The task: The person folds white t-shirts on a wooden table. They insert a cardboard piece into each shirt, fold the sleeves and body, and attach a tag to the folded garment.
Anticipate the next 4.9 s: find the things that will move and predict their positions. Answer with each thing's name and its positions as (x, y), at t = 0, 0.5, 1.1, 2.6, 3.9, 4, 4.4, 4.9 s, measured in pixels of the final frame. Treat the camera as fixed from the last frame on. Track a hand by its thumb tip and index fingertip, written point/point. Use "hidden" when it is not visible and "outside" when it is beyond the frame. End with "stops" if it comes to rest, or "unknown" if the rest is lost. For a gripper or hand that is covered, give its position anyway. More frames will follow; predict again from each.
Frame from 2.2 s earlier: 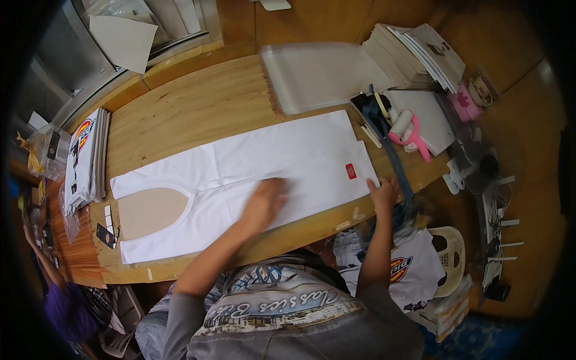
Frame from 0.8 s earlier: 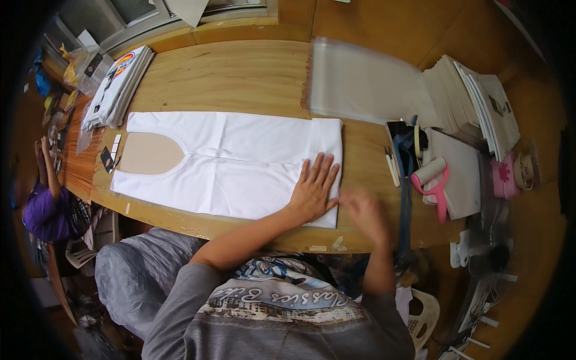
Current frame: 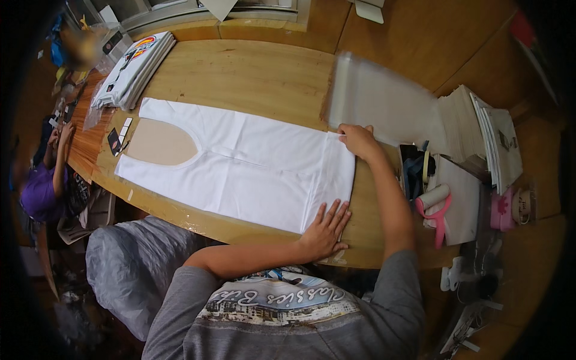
white Dickies t-shirt: (248, 164) (238, 168) (202, 182) (130, 93) (199, 160) stops
black hang tag with string: (114, 141) (114, 141) (114, 141) hidden (187, 146) (186, 143) (192, 136) (192, 126)
left hand: (347, 243)/(348, 211) (333, 247)/(348, 236) (194, 206)/(190, 176) (100, 93)/(91, 86) (196, 164)/(190, 150) (208, 162)/(198, 143) (217, 165)/(207, 156) (199, 161)/(203, 146)
right hand: (338, 139)/(342, 134) (364, 168)/(351, 157) (373, 73)/(367, 69) outside (236, 139)/(249, 123) (223, 138)/(241, 118) (225, 142)/(241, 115) (229, 132)/(237, 120)

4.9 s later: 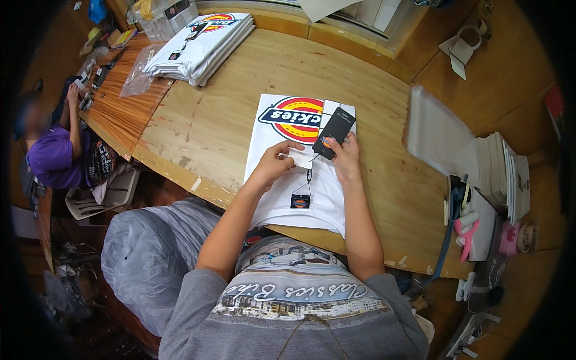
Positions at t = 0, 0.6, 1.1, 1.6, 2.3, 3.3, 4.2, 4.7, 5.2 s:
white Dickies t-shirt: (301, 162) (301, 162) (301, 162) (301, 162) (301, 162) (301, 162) (301, 162) (301, 162) (316, 161)
black hang tag with string: (334, 132) (310, 126) (316, 124) (310, 130) (311, 124) (306, 137) (306, 140) (306, 140) (299, 132)
left hand: (295, 162)/(300, 147) (307, 128)/(305, 130) (299, 175)/(298, 153) (302, 139)/(300, 129) (305, 180)/(293, 153) (304, 180)/(299, 174) (304, 178)/(300, 180) (295, 174)/(285, 169) (304, 154)/(302, 134)
right hand: (328, 139)/(336, 128) (305, 133)/(305, 122) (317, 136)/(319, 118) (319, 123)/(305, 128) (306, 130)/(309, 122) (310, 171)/(309, 166) (308, 174)/(306, 173) (317, 181)/(313, 174) (293, 235)/(290, 209)

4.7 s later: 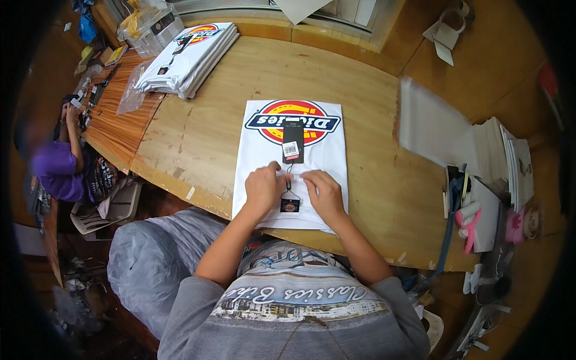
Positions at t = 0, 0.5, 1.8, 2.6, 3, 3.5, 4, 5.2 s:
white Dickies t-shirt: (290, 164) (302, 162) (302, 162) (153, 18) (185, 52) (200, 45) (200, 45) hidden
black hang tag with string: (292, 142) (288, 135) (197, 45) (197, 45) (197, 45) (197, 45) hidden hidden
white Dickies t-shirt: hidden (396, 323) (396, 323) (396, 323) (396, 323) (396, 323) (396, 323) outside
left hand: (285, 177)/(275, 173) (293, 157)/(289, 137) (235, 215)/(220, 190) (120, 64)/(117, 61) (155, 83)/(152, 80) (165, 74)/(153, 86) (284, 130)/(265, 107) outside
right hand: (306, 182)/(302, 176) (287, 238)/(282, 213) (321, 211)/(315, 194) (179, 48)/(191, 35) (198, 80)/(209, 72) (281, 208)/(291, 189) (312, 320)/(314, 320) outside

